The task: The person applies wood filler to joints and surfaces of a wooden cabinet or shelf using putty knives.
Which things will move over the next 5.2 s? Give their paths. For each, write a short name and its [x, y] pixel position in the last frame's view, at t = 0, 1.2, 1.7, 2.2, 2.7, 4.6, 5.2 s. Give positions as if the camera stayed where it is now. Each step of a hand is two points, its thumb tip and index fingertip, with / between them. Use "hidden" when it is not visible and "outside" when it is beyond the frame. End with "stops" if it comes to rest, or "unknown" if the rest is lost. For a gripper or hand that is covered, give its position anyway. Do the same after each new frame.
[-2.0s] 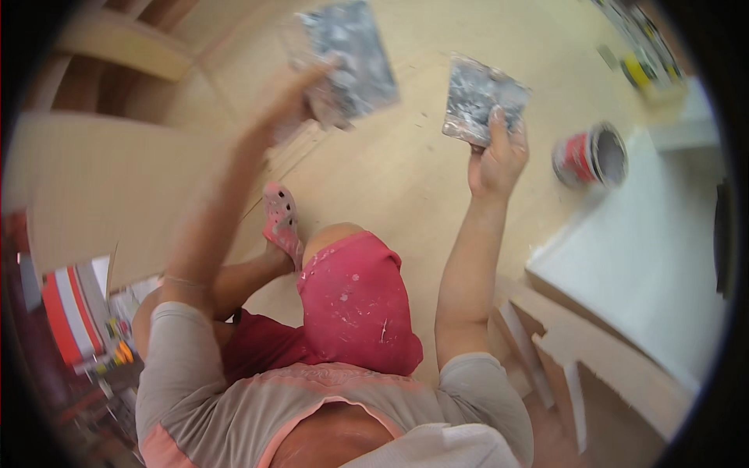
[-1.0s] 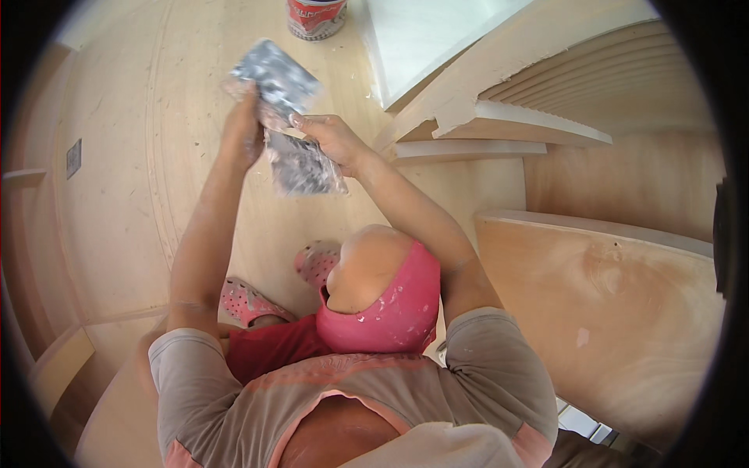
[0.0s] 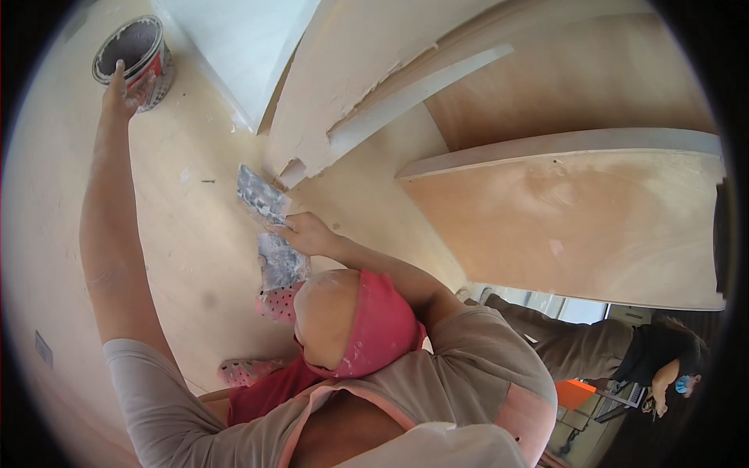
wide putty scraper with wooden grip: [262, 195] [267, 192] [297, 187] [226, 188] [230, 309] [282, 343] [271, 336]
small metal putty scraper: [282, 261] [289, 249] [302, 249] [266, 213] [273, 291] [252, 284] [271, 292]
open red-labelled can of wood filler: [135, 64] [128, 128] [135, 147] [204, 241] [251, 236] stops
left hand: [125, 59]/[138, 66] [79, 145]/[78, 148] [119, 162]/[124, 165] [198, 262]/[197, 262] [235, 318]/[228, 308] [285, 353]/[278, 341] [286, 326]/[274, 335]
right hand: [277, 229]/[287, 233] [287, 222]/[288, 219] [306, 219]/[311, 219] [260, 195]/[260, 186] [255, 287]/[250, 294] [260, 271]/[248, 280] [279, 293]/[261, 279]

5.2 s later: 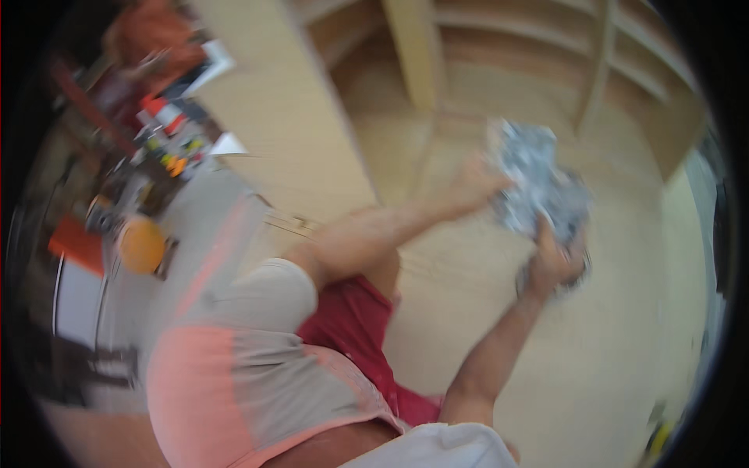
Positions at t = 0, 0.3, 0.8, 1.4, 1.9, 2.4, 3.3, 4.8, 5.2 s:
wide putty scraper with wooden grip: [521, 161] [522, 185] [521, 175] [540, 180] [542, 176] [522, 166] [517, 136] [556, 178] [537, 176]
small metal putty scraper: [556, 208] [507, 251] [516, 241] [540, 230] [584, 216] [559, 212] [537, 234] [514, 206] [601, 233]
left hand: [511, 186]/[507, 172] [517, 188]/[521, 167] [517, 172]/[521, 160] [534, 172]/[545, 170] [538, 191]/[541, 170] [520, 182]/[520, 172] [521, 140]/[518, 127] [532, 181]/[545, 193] [536, 171]/[539, 172]
right hand: [546, 218]/[580, 208] [524, 231]/[549, 205] [522, 246]/[549, 209] [559, 221]/[548, 206] [575, 220]/[585, 213] [539, 212]/[560, 202] [546, 232]/[546, 223] [535, 204]/[529, 191] [614, 244]/[613, 239]

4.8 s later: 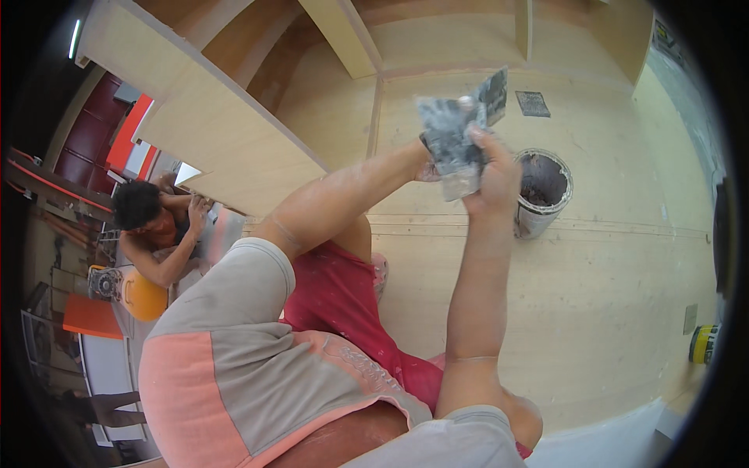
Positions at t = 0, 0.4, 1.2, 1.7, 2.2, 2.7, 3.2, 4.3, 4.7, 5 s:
wide putty scraper with wooden grip: [489, 99] [472, 104] [461, 87] [485, 127] [464, 118] [476, 123] [467, 107] [471, 112] [483, 110] [472, 104]
small metal putty scraper: [452, 140] [561, 142] [498, 154] [553, 145] [561, 182] [545, 182] [536, 118] [518, 172] [496, 173] [526, 124]
left hand: [464, 110]/[484, 118] [467, 99]/[474, 99] [458, 81]/[454, 73] [476, 119]/[475, 108] [457, 103]/[461, 86] [463, 118]/[461, 103] [469, 114]/[461, 96] [467, 105]/[477, 103] [478, 105]/[485, 101] [456, 104]/[452, 82]
right hand: [473, 131]/[464, 121] [578, 149]/[576, 144] [501, 160]/[513, 135] [553, 155]/[556, 145] [575, 180]/[581, 179] [555, 188]/[558, 173] [512, 131]/[531, 120] [520, 143]/[524, 127] [508, 136]/[499, 123] [510, 131]/[521, 117]

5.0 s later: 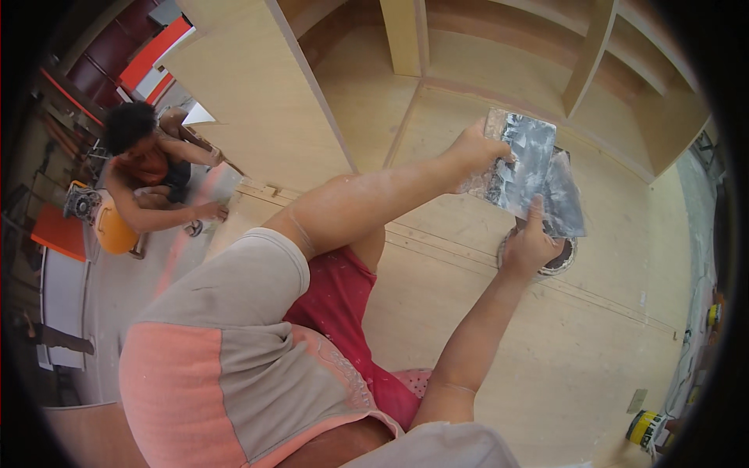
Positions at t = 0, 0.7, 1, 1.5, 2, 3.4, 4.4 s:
wide putty scraper with wooden grip: [520, 161] [494, 113] [506, 148] [482, 124] [520, 150] [509, 135] [518, 165]
small metal putty scraper: [559, 199] [535, 209] [472, 210] [514, 199] [480, 198] [560, 226] [576, 204]
left hand: [507, 157]/[509, 132] [482, 90]/[486, 91] [517, 135]/[515, 161] [497, 114]/[518, 147] [515, 148]/[534, 140] [504, 116]/[508, 137] [519, 161]/[516, 144]
right hand: [545, 201]/[557, 190] [534, 214]/[536, 199] [486, 202]/[477, 176] [525, 200]/[527, 179] [492, 197]/[490, 172] [568, 228]/[560, 219] [554, 201]/[586, 211]

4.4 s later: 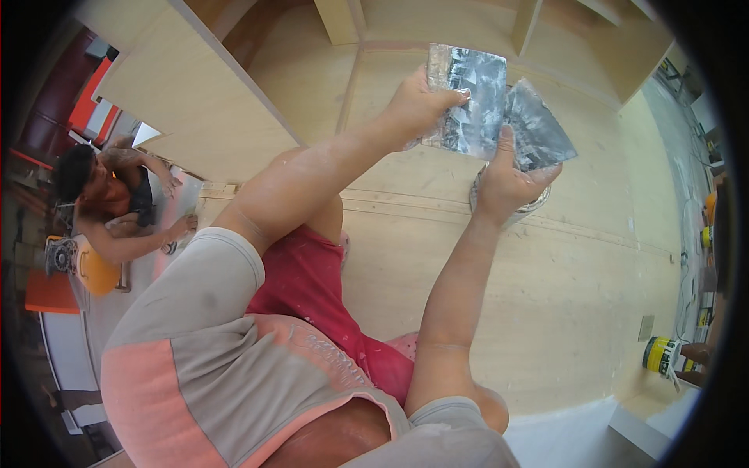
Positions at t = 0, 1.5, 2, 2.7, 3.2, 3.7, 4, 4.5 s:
wide putty scraper with wooden grip: [466, 101] [451, 85] [452, 94] [468, 126] [456, 77] [464, 88] [457, 151] [468, 101]
small metal putty scraper: [537, 129] [484, 144] [503, 124] [436, 185] [470, 146] [515, 151] [496, 163] [526, 137]
left hand: [465, 96]/[459, 80] [441, 75]/[455, 81] [452, 91]/[444, 73] [458, 122]/[463, 94] [445, 64]/[446, 55] [456, 64]/[460, 87] [488, 133]/[481, 148] [467, 89]/[465, 86]
right hand: [512, 129]/[549, 135] [497, 136]/[473, 113] [476, 128]/[489, 114] [443, 180]/[439, 160] [486, 139]/[484, 132] [529, 141]/[518, 138] [516, 139]/[505, 128] [522, 133]/[535, 126]

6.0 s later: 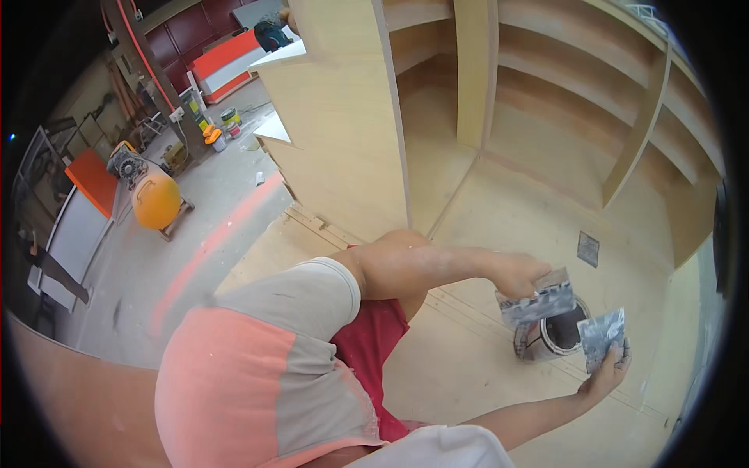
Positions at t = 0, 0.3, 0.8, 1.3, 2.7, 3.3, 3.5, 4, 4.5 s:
wide putty scraper with wooden grip: [538, 298] [511, 275] [402, 346] [396, 276] [191, 180] outside outside outside hidden
small metal putty scraper: [603, 339] [596, 286] [452, 253] [406, 232] [362, 42] outside hidden hidden hidden
left hand: [531, 291]/[543, 278] [500, 265]/[503, 258] [379, 334]/[383, 328] [389, 323]/[396, 315] [169, 184]/[195, 193] outside/[275, 10] outside unknown
right hand: [607, 345]/[615, 340] [603, 296]/[612, 281] [459, 247]/[454, 243] [406, 225]/[403, 230] [368, 22]/[366, 50] outside unknown

